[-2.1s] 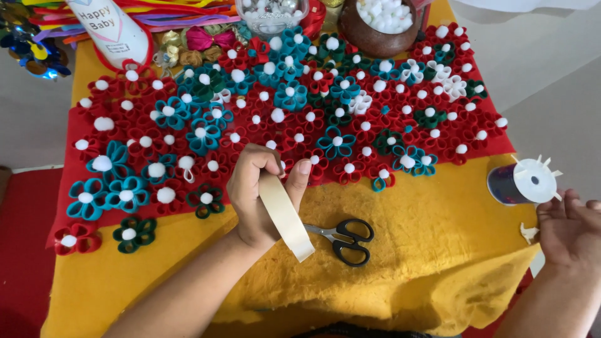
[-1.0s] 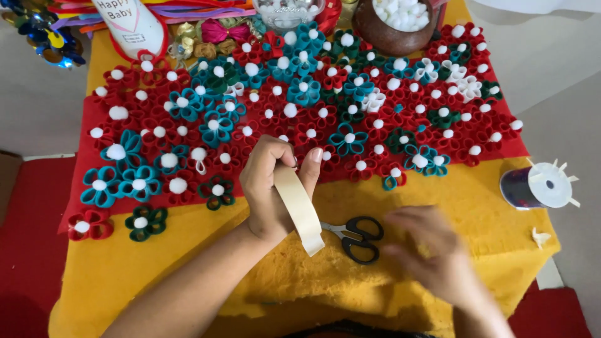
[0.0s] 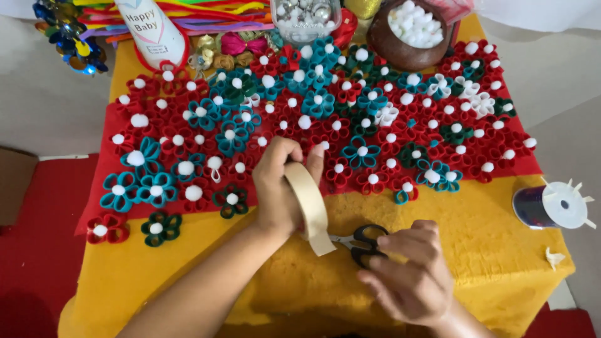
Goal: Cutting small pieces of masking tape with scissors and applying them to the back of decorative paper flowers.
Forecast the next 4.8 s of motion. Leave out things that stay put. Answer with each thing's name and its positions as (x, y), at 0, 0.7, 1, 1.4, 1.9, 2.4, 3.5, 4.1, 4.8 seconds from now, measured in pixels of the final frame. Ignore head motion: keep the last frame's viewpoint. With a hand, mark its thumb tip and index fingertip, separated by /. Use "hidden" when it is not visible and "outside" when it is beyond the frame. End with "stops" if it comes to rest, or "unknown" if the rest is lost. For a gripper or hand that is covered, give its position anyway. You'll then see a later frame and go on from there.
roll of cream masking tape: (307, 204) (307, 239) (314, 244) (313, 252) (313, 246) (314, 249) stops
black-handled scissors: (359, 243) (400, 259) (399, 282) (391, 263) (386, 260) stops
left hand: (322, 148)/(300, 168) (356, 247)/(322, 205) (369, 256)/(325, 214) (366, 269)/(322, 222) (364, 247)/(319, 215) (364, 251)/(319, 217) (367, 249)/(321, 218) (365, 248)/(319, 216) (371, 250)/(322, 219)
right hand: (357, 270)/(368, 257) (426, 269)/(407, 247) (411, 327)/(408, 285) (405, 294)/(392, 270) (400, 288)/(396, 258) (392, 290)/(390, 261) (391, 287)/(392, 259) (392, 285)/(393, 259) (398, 289)/(399, 255)

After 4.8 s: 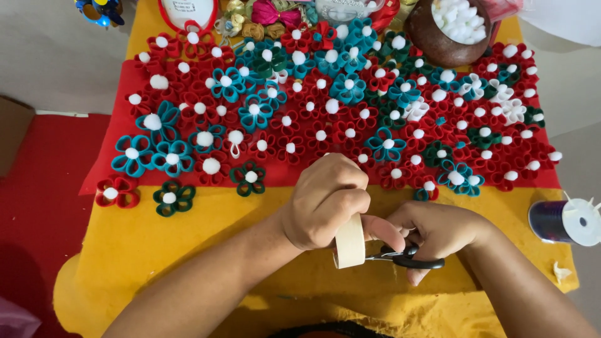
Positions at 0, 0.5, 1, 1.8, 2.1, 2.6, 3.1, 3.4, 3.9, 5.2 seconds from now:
black-handled scissors: (397, 256) (397, 258) (396, 258) (393, 259) (393, 257) (394, 257) (395, 255) (394, 256) (392, 258) (385, 253)
left hand: (406, 246)/(357, 208) (406, 247)/(358, 210) (406, 246)/(358, 209) (410, 250)/(361, 210) (406, 238)/(360, 208) (403, 225)/(353, 198) (403, 220)/(349, 195) (403, 219)/(349, 194) (406, 224)/(356, 199) (394, 236)/(347, 195)
right hand: (409, 285)/(414, 252) (409, 286)/(402, 262) (411, 290)/(403, 256) (412, 289)/(411, 264) (413, 287)/(419, 261) (413, 285)/(408, 253) (411, 283)/(412, 249) (413, 284)/(411, 251) (411, 284)/(414, 262) (396, 261)/(394, 267)

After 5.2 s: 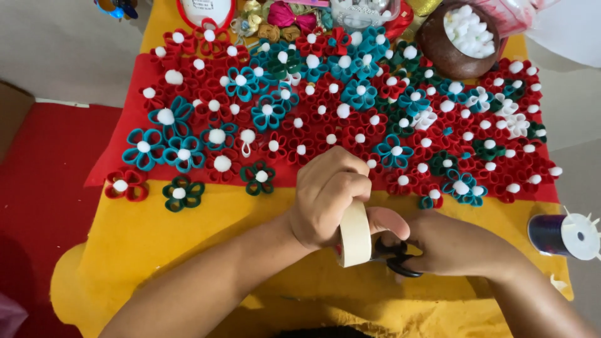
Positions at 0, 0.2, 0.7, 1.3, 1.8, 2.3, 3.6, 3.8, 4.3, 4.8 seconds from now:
roll of cream masking tape: (354, 234) (346, 224) (344, 218) (347, 214) (335, 200) (348, 221) (348, 216) (349, 217) (349, 216) (354, 217)
small strip of masking tape: hidden hidden (356, 253) (345, 256) (364, 300) hidden (593, 239) (593, 242) outside outside
left hand: (408, 238)/(361, 196) (401, 221)/(357, 185) (392, 192)/(342, 181) (394, 190)/(349, 177) (374, 167)/(331, 157) (392, 202)/(349, 183) (388, 194)/(350, 184) (389, 194)/(349, 182) (391, 192)/(352, 182) (391, 180)/(355, 180)
right hand: (400, 264)/(397, 270) (394, 281)/(384, 253) (399, 275)/(385, 236) (355, 256)/(345, 254) (375, 297)/(374, 303) outside (589, 241)/(592, 246) (579, 277)/(590, 245) outside (480, 315)/(473, 267)

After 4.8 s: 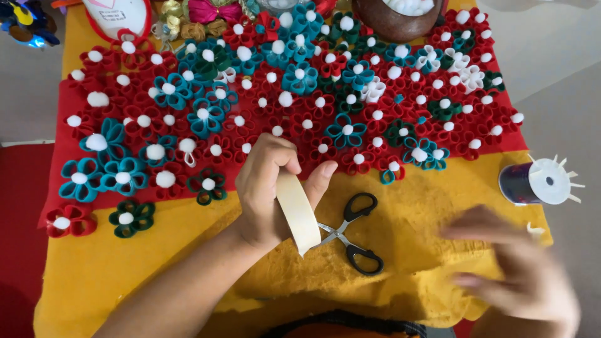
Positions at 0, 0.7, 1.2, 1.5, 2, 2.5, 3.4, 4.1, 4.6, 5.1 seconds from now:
roll of cream masking tape: (298, 212) (299, 219) (334, 259) (339, 257) (374, 233) (367, 232) (339, 226) (365, 198) (330, 220) (297, 226)
black-handled scissors: (346, 234) (387, 239) (372, 252) (374, 256) (415, 236) (413, 242) (370, 198) (421, 161) (377, 169) (460, 220)
left hand: (330, 166)/(293, 173) (337, 170)/(314, 167) (352, 234)/(356, 210) (363, 242)/(354, 211) (357, 296)/(351, 295) (346, 261)/(325, 286) (337, 281)/(333, 288) (341, 293)/(334, 306) (350, 301)/(335, 315) (339, 309)/(338, 316)
right hand: (456, 282)/(443, 234) (402, 247)/(393, 229) (375, 259)/(387, 221) (366, 237)/(383, 233) (390, 211)/(434, 215) (384, 225)/(420, 215) (364, 204)/(384, 185) (371, 156)/(422, 139) (358, 183)/(390, 155) (425, 230)/(426, 180)

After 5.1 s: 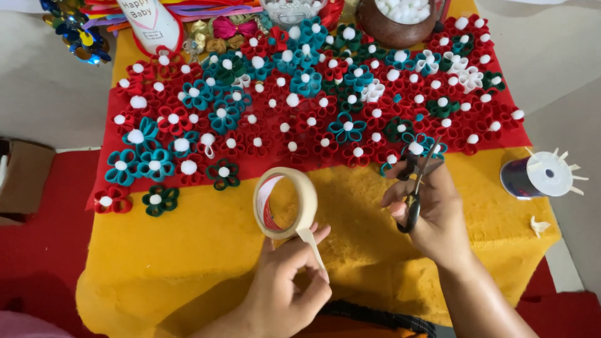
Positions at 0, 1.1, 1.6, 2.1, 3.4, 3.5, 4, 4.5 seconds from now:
roll of cream masking tape: (285, 203) (340, 187) (350, 209) (325, 236) (322, 205) (312, 205) (304, 233) (308, 238)
black-handled scissors: (416, 188) (384, 195) (433, 222) (391, 262) (390, 196) (369, 190) (401, 205) (401, 225)
left hand: (321, 276)/(318, 281) (309, 251)/(296, 266) (308, 251)/(296, 261) (322, 245)/(309, 252) (340, 216)/(345, 208) (339, 214)/(349, 208) (338, 212)/(322, 216) (325, 203)/(313, 213)
right hand: (397, 205)/(404, 165) (371, 215)/(362, 182) (421, 236)/(420, 223) (390, 290)/(351, 249) (365, 225)/(372, 174) (350, 211)/(355, 170) (393, 235)/(407, 183) (405, 257)/(417, 208)

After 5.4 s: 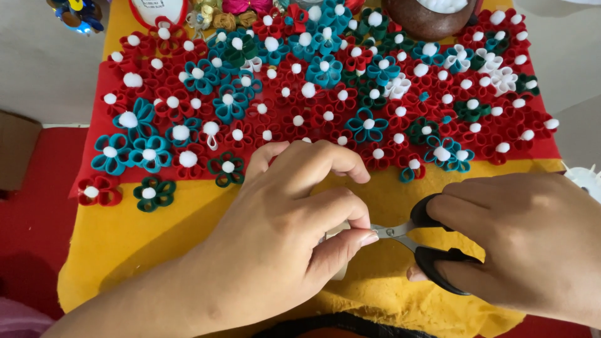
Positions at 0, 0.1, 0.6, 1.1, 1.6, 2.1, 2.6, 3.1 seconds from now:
roll of cream masking tape: (336, 252) (335, 235) (334, 228) (328, 228) (327, 223) (322, 224) (332, 221) (317, 214)
black-handled scissors: (408, 235) (408, 235) (412, 236) (408, 236) (403, 238) (398, 241) (413, 235) (550, 156)
small strip of masking tape: hidden hidden hidden hidden hidden hidden (344, 164) (316, 151)
left hand: (368, 231)/(355, 229) (370, 231)/(356, 229) (371, 227)/(356, 227) (366, 227)/(353, 224) (361, 224)/(347, 225) (357, 224)/(344, 228) (371, 277)/(332, 169) (333, 242)/(305, 161)
right hand: (408, 264)/(430, 222) (409, 265)/(430, 222) (410, 277)/(427, 229) (407, 278)/(440, 240) (412, 259)/(449, 251) (402, 293)/(408, 226) (415, 290)/(407, 192) (472, 193)/(531, 110)

